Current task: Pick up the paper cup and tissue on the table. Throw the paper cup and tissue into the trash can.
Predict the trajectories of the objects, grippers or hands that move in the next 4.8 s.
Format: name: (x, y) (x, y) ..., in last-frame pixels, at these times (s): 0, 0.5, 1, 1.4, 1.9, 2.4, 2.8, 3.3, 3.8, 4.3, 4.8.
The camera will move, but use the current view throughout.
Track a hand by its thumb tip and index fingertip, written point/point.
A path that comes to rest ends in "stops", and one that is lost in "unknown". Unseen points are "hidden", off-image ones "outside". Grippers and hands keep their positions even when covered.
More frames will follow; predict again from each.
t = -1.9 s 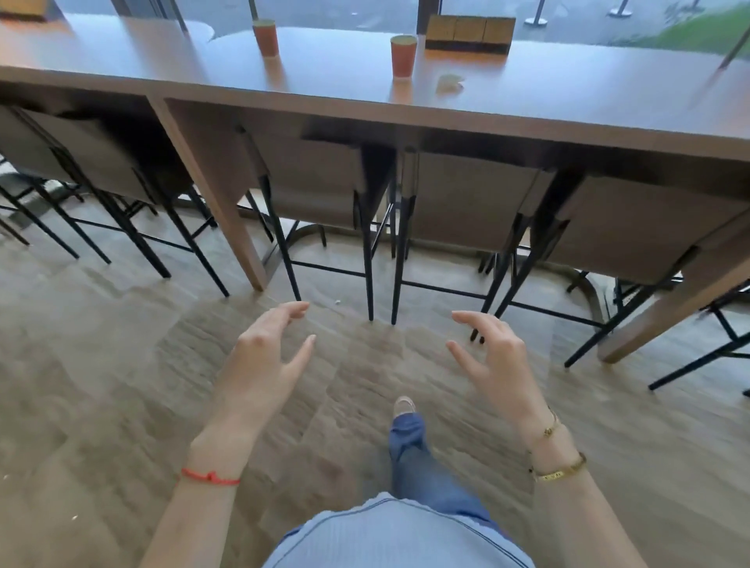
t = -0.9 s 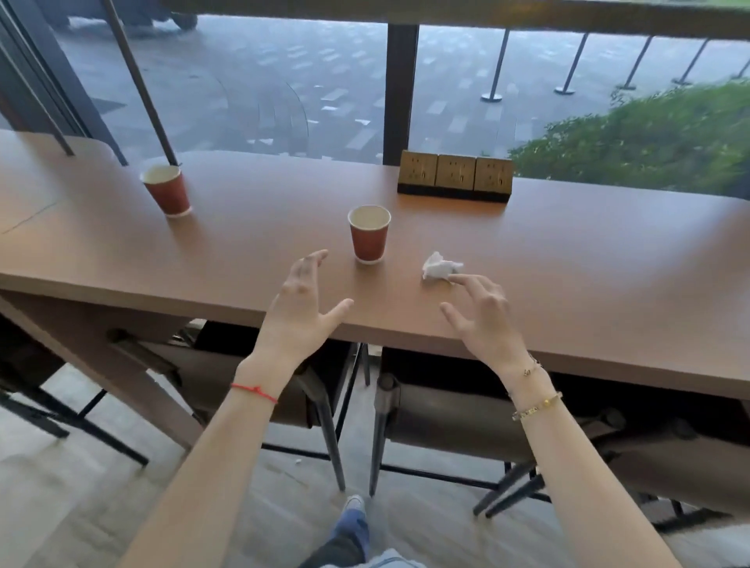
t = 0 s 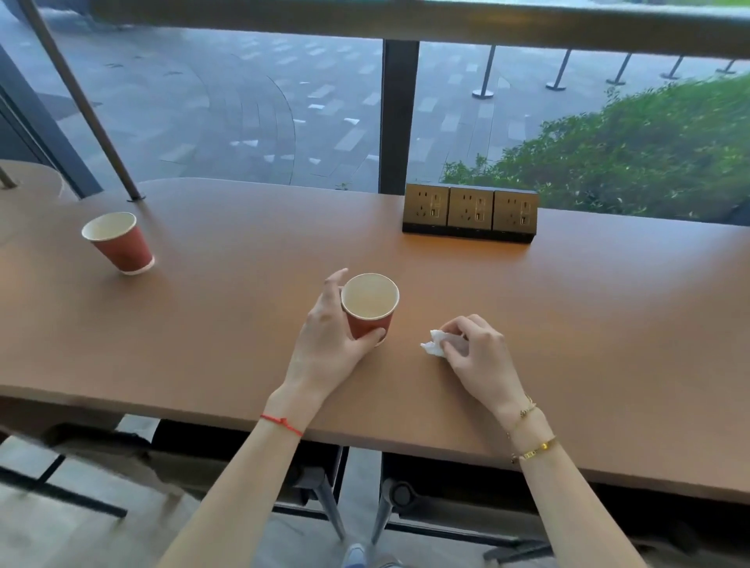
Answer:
red paper cup: (369, 306) (306, 345) (267, 315) (210, 285) (186, 279) (201, 267) (212, 272) (301, 401) outside hidden hidden
crumpled white tissue: (443, 343) (385, 346) (328, 292) (227, 263) (199, 263) (213, 252) (225, 256) (326, 390) outside hidden hidden
red paper cup: (120, 242) (120, 242) (120, 242) (120, 242) (120, 242) (122, 236) (121, 234) (230, 323) outside hidden hidden
left hand: (383, 333)/(347, 271) (328, 373)/(285, 318) (282, 340)/(234, 282) (223, 300)/(173, 235) (148, 300)/(126, 239) (127, 253)/(77, 210) (124, 250)/(94, 205) (215, 359)/(217, 283) outside unknown
right hand: (447, 341)/(442, 340) (389, 347)/(388, 344) (329, 290)/(330, 291) (199, 272)/(213, 240) (149, 283)/(183, 239) (166, 269)/(200, 230) (178, 274)/(212, 234) (247, 406)/(323, 361) outside unknown

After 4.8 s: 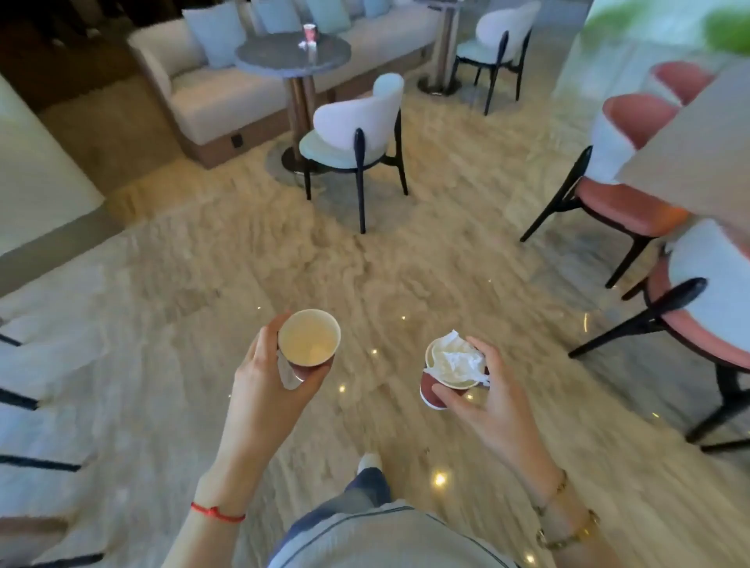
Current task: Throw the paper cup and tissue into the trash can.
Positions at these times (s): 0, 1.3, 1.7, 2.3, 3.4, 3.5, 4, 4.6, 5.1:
red paper cup: (449, 374) (573, 100) (585, 49) (611, 22) outside (658, 1) outside (739, 18) (733, 36)
crumpled white tissue: (458, 361) (579, 95) (590, 45) (616, 19) outside outside outside (742, 17) (733, 35)
red paper cup: (308, 344) (512, 85) (534, 41) (571, 12) outside outside outside (727, 11) (733, 34)
left hand: (330, 370)/(294, 317) (520, 90)/(511, 69) (539, 44)/(533, 27) (577, 13)/outside outside outside outside (727, 10)/(733, 6) (733, 29)/(743, 27)
right hand: (433, 390)/(461, 339) (565, 101)/(584, 91) (578, 51)/(595, 42) (605, 23)/(619, 15) outside (653, 1)/outside outside (732, 16)/(749, 19) (741, 31)/outside

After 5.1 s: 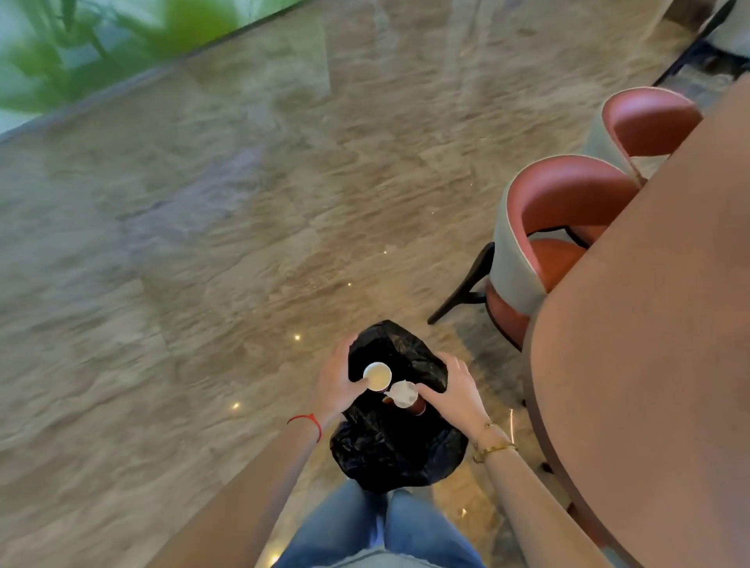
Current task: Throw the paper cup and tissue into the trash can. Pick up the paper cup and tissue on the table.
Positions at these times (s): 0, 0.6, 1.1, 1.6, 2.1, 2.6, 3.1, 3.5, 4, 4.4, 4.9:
left hand: (370, 378)/(357, 335) (290, 425)/(282, 394) outside unknown
right hand: (416, 383)/(437, 352) (422, 382)/(420, 348) (320, 524)/(298, 481) outside unknown

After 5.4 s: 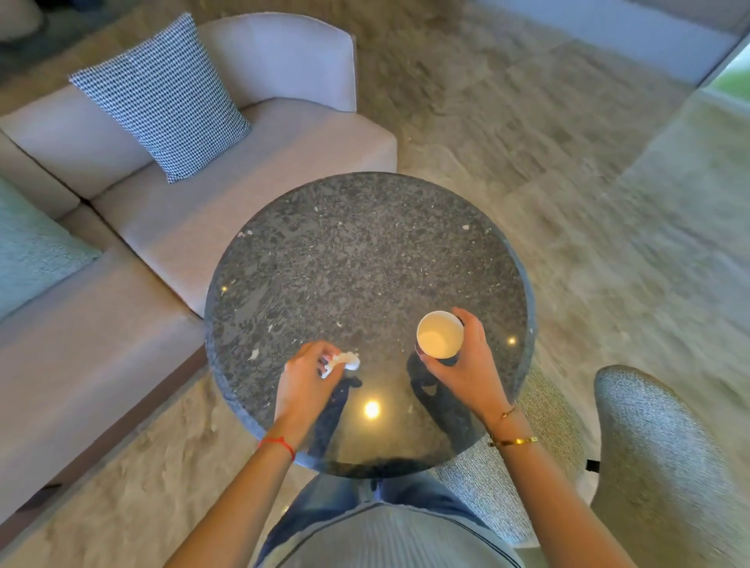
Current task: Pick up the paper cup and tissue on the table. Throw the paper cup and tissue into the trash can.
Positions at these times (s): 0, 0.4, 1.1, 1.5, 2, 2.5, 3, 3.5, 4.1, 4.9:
red paper cup: (438, 337) (477, 483) outside outside hidden hidden hidden outside hidden hidden
crumpled white tissue: (342, 362) (331, 443) outside outside outside hidden hidden outside hidden hidden
left hand: (340, 363)/(339, 360) (331, 455)/(324, 450) outside outside outside unknown
right hand: (419, 358)/(450, 311) (445, 507)/(500, 474) outside unknown

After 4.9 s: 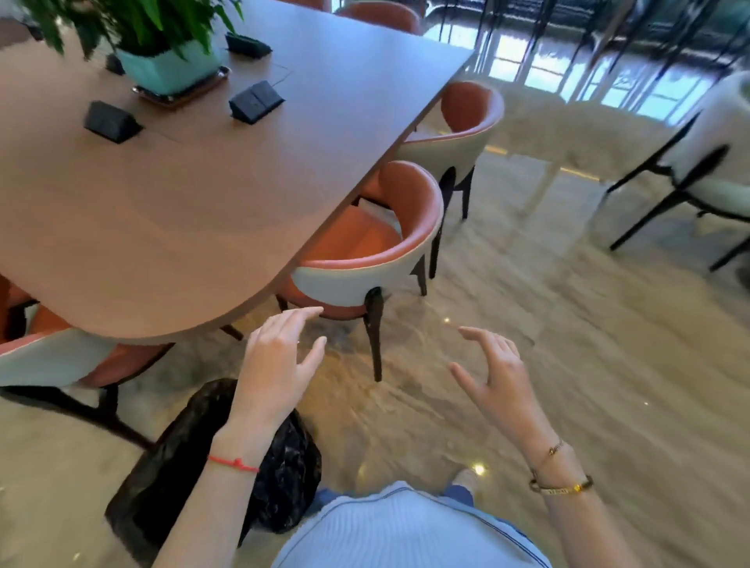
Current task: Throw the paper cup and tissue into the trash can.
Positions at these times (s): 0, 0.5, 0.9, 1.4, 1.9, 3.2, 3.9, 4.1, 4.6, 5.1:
left hand: (323, 340)/(321, 311) (603, 312)/(607, 284) (698, 264)/(707, 247) outside outside outside outside outside outside outside
right hand: (448, 368)/(457, 334) (723, 386)/(741, 364) outside outside outside outside outside outside outside outside

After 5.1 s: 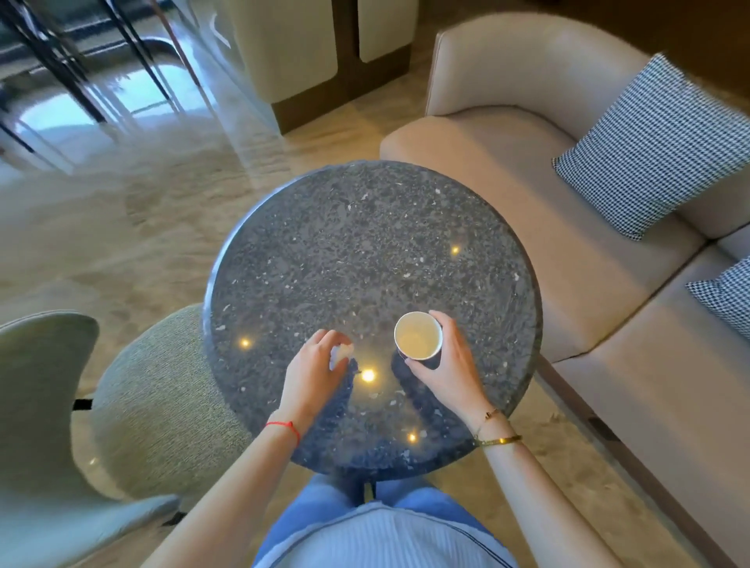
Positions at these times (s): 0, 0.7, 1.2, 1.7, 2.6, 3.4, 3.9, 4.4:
red paper cup: (417, 338) (233, 488) outside outside hidden hidden hidden hidden
crumpled white tissue pieces: (341, 354) outside outside hidden hidden hidden hidden hidden
left hand: (349, 353)/(348, 342) outside outside unknown
right hand: (404, 361)/(429, 313) (238, 534)/(215, 464) outside unknown

